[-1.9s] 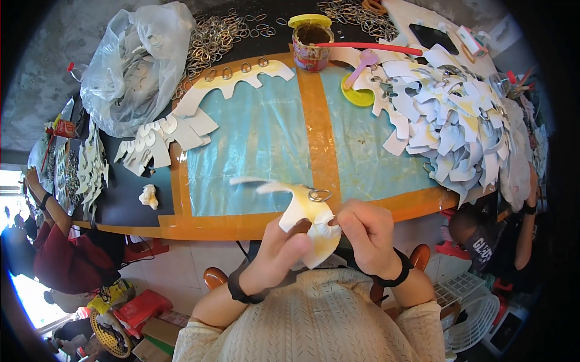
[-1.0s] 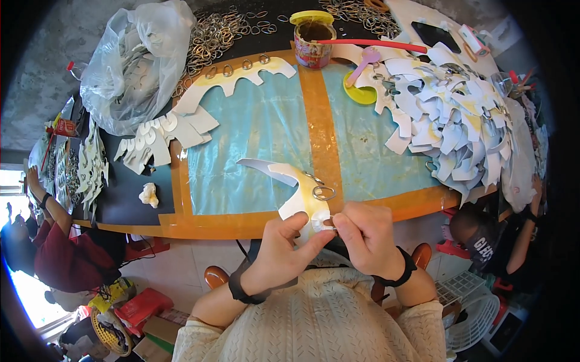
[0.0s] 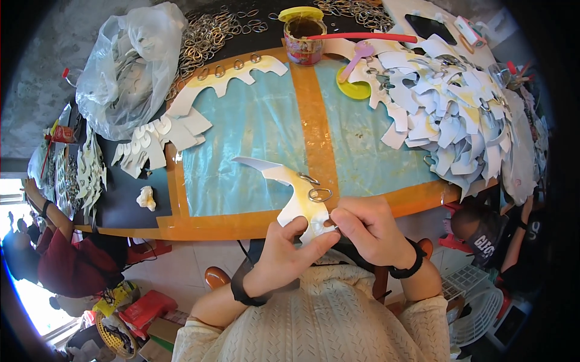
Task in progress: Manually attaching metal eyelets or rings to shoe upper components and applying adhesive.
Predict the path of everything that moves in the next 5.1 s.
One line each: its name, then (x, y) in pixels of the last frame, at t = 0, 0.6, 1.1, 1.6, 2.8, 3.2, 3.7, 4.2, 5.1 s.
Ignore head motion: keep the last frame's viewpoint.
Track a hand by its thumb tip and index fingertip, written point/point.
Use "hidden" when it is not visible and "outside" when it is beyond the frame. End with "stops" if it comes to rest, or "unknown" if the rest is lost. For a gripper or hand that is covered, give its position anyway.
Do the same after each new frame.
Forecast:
white scalloped shoe upper strip with metal rings: (304, 196) (296, 201) (289, 201) (298, 214) (298, 204) (311, 187) (316, 183) (326, 167) (320, 159)
left hand: (333, 239)/(329, 222) (322, 236)/(323, 222) (316, 220)/(316, 211) (318, 222)/(324, 213) (318, 225)/(322, 212) (311, 242)/(316, 218) (316, 195)/(330, 151) (321, 162)/(324, 157) (308, 164)/(306, 154)
right hand: (334, 217)/(342, 227) (331, 232)/(336, 223) (328, 239)/(334, 233) (335, 220)/(339, 229) (338, 228)/(333, 226) (355, 200)/(357, 188) (371, 157)/(353, 149) (363, 166)/(358, 139) (335, 158)/(335, 147)

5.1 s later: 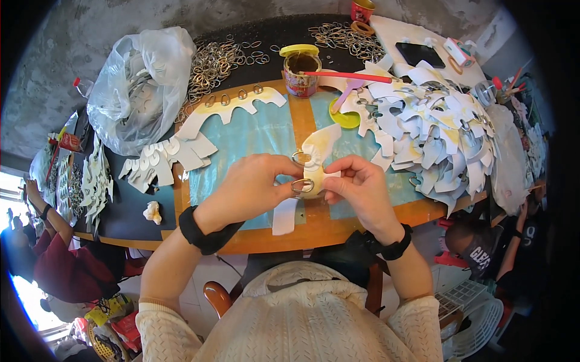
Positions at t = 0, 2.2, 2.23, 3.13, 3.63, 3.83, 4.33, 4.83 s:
white scalloped shoe upper strip with metal rings: (313, 183) (315, 180) (318, 179) (312, 182) (314, 189) (317, 197) (312, 192) (319, 193)
left hand: (302, 187)/(300, 178) (297, 192)/(315, 156) (298, 192)/(317, 156) (301, 189)/(302, 147) (298, 193)/(285, 147) (301, 189)/(296, 157) (299, 198)/(303, 162) (302, 201)/(318, 169)
right hand: (325, 181)/(326, 171) (321, 179)/(327, 153) (322, 178)/(328, 152) (315, 194)/(331, 154) (324, 195)/(335, 154) (322, 197)/(330, 173) (318, 199)/(324, 191) (326, 199)/(332, 192)

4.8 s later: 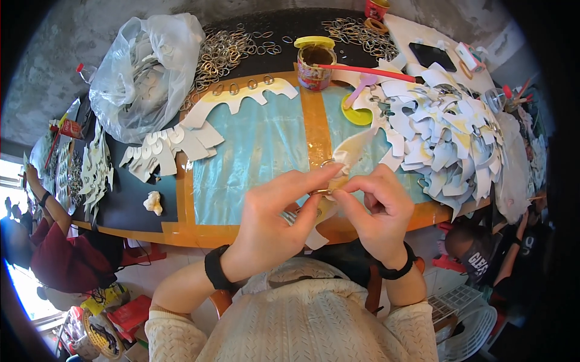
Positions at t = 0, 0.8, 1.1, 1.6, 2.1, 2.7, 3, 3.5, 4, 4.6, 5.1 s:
white scalloped shoe upper strip with metal rings: (332, 190) (337, 194) (337, 195) (338, 196) (341, 192) (337, 191) (333, 196) (335, 214) (329, 214) (334, 214) (337, 214)
left hand: (313, 197)/(333, 165) (330, 212)/(342, 167) (333, 211)/(337, 157) (327, 206)/(326, 139) (321, 199)/(344, 160) (326, 188)/(325, 189) (325, 195)/(319, 196) (330, 203)/(328, 200) (332, 204)/(330, 199) (332, 192)/(334, 188) (334, 199)/(333, 191)
right hand: (338, 196)/(345, 189) (344, 196)/(381, 190) (342, 196)/(378, 188) (343, 209)/(372, 173) (339, 197)/(372, 153) (364, 186)/(352, 152) (374, 201)/(398, 180) (343, 212)/(348, 197) (339, 206)/(350, 195) (346, 208)/(354, 208) (353, 201)/(361, 177)

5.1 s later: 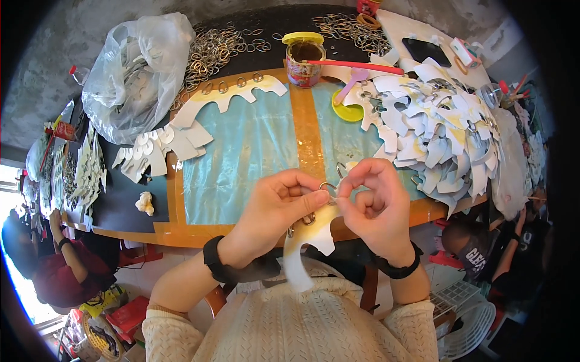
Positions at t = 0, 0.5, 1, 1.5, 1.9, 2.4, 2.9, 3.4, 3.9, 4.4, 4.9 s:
white scalloped shoe upper strip with metal rings: (326, 213) (323, 216) (326, 223) (327, 234) (323, 229) (324, 227) (336, 197) (333, 192) (330, 184) (332, 188) (335, 205)
left hand: (323, 197)/(322, 189) (322, 203)/(321, 196) (324, 206)/(318, 200) (327, 213)/(325, 210) (322, 206)/(322, 203) (324, 209)/(321, 185) (317, 197)/(313, 163) (320, 210)/(314, 164) (319, 199)/(320, 182) (317, 204)/(320, 168) (323, 205)/(330, 176)
right hand: (343, 199)/(350, 174) (338, 207)/(345, 175) (340, 210)/(350, 177) (337, 233)/(334, 222) (335, 229)/(326, 218) (332, 235)/(309, 232) (364, 219)/(408, 178) (345, 191)/(351, 148) (343, 212)/(323, 194) (338, 206)/(311, 182) (341, 213)/(320, 179)

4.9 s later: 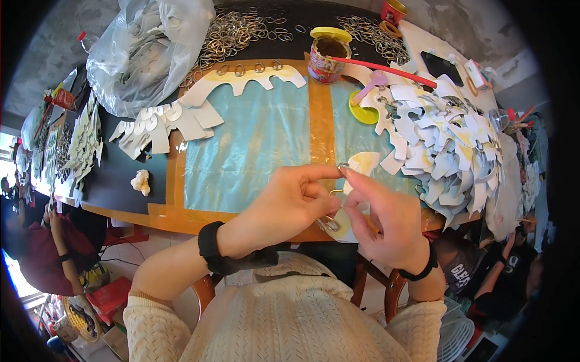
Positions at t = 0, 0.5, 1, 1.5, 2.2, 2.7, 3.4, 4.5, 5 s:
white scalloped shoe upper strip with metal rings: (346, 204) (354, 219) (356, 216) (359, 202) (359, 214) (360, 224) (363, 213) (331, 181) (329, 199)
left hand: (333, 203)/(341, 174) (345, 212)/(348, 185) (349, 209)/(346, 176) (343, 207)/(336, 157) (348, 210)/(341, 164) (356, 220)/(354, 177) (347, 211)/(349, 165) (318, 195)/(288, 134) (313, 228)/(304, 198)
right hand: (352, 212)/(340, 176) (348, 236)/(345, 224) (351, 239)/(339, 232) (362, 240)/(364, 240) (355, 229)/(327, 218) (370, 236)/(357, 225) (363, 237)/(348, 224) (349, 215)/(367, 164) (343, 177)/(323, 160)

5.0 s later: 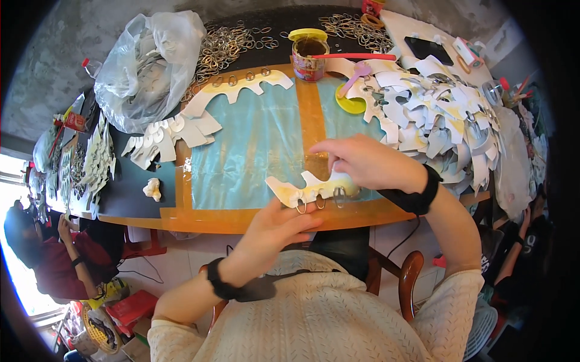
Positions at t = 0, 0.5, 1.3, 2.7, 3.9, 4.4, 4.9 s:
white scalloped shoe upper strip with metal rings: (324, 189) (313, 182) stops
left hand: (310, 218)/(302, 192) (282, 180)/(290, 168) (298, 185)/(296, 183) (295, 181)/(301, 171) (291, 210)/(298, 200) (295, 213)/(296, 203) (293, 215)/(294, 205)
right hand: (336, 167)/(315, 153) (314, 182)/(308, 171) (314, 181)/(322, 176) (318, 171)/(321, 169) (318, 171)/(322, 169) (329, 189)/(319, 175) (339, 190)/(321, 176)

